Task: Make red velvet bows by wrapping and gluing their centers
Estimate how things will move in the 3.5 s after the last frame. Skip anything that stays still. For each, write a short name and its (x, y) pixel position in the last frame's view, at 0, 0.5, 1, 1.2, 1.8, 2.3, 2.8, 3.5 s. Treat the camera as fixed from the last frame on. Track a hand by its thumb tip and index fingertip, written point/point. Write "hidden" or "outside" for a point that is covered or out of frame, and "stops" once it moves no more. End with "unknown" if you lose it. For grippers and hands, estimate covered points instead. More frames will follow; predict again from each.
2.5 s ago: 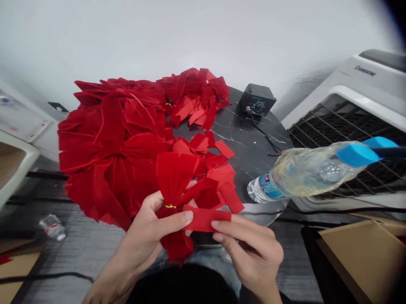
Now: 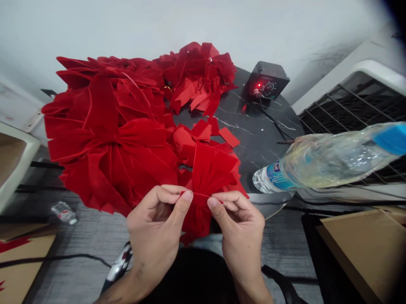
red velvet bow: (203, 190) (204, 189) (207, 191) (206, 193) (205, 198) (206, 203) (208, 209) (209, 196)
short red velvet strip: (200, 195) (199, 194) (203, 195) (206, 197) (205, 204) (205, 205) (203, 215) (208, 203)
left hand: (186, 192)/(180, 205) (188, 198)/(184, 205) (194, 187)/(191, 191) (201, 196)/(200, 194) (210, 204)/(210, 188) (210, 207)/(199, 199) (210, 213)/(209, 185) (212, 227)/(210, 239)
right hand: (209, 198)/(212, 200) (207, 198)/(210, 201) (209, 199)/(214, 201) (210, 200)/(215, 203) (208, 203)/(208, 202) (204, 207)/(212, 201) (204, 223)/(206, 211) (213, 201)/(211, 195)

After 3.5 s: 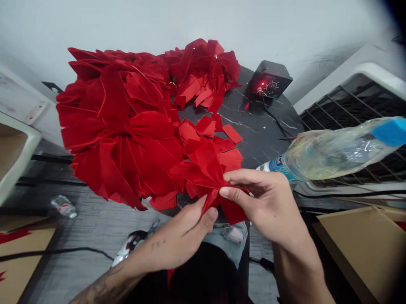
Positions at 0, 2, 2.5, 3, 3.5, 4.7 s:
red velvet bow: (214, 186) (206, 206) (208, 201) (215, 194) (212, 194) (210, 194)
short red velvet strip: (214, 193) (214, 206) (212, 201) (215, 195) stops
right hand: (219, 190)/(218, 184) (218, 207)/(220, 212) (212, 201)/(219, 196) (234, 198)/(234, 185) (223, 200)/(223, 197) (224, 201)/(223, 199)

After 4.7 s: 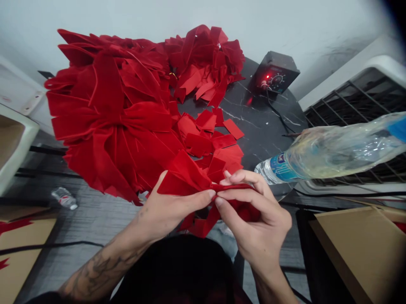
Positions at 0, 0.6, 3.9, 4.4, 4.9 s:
red velvet bow: (206, 190) (209, 187) (223, 160) (226, 160) (213, 160)
short red velvet strip: (215, 190) (216, 188) (228, 163) (231, 162) (215, 161)
glue applicator with taped plastic bottles: (333, 152) (333, 152) hidden (315, 194) (332, 178)
left hand: (220, 190)/(223, 182) (214, 194)/(213, 183) (229, 156)/(220, 155) (231, 155)/(219, 154) (214, 155)/(204, 153)
right hand: (221, 197)/(220, 196) (217, 194)/(232, 197) unknown

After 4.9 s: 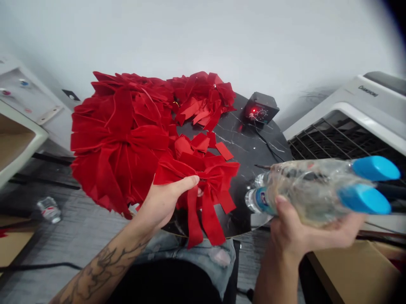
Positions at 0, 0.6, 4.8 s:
red velvet bow: (200, 178) (199, 201) (110, 138)
short red velvet strip: (202, 179) (201, 201) hidden
glue applicator with taped plastic bottles: (294, 200) (305, 177) (305, 177)
left hand: (201, 174)/(194, 172) (201, 197)/(194, 200) (166, 190)/(166, 213)

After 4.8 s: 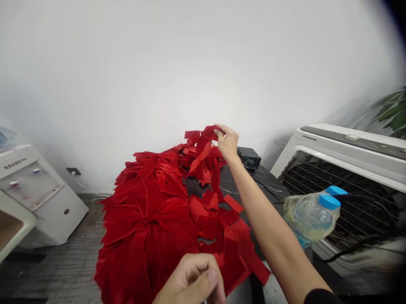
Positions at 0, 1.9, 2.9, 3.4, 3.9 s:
red velvet bow: (203, 140) (152, 298) (187, 289) outside outside
short red velvet strip: hidden (235, 267) (241, 277) outside outside
left hand: (216, 266)/(216, 298) (177, 303)/outside (212, 293)/(207, 276) outside outside
right hand: (214, 128)/(214, 126) (246, 278)/(236, 255) (254, 277)/(254, 275) outside/(272, 288) outside

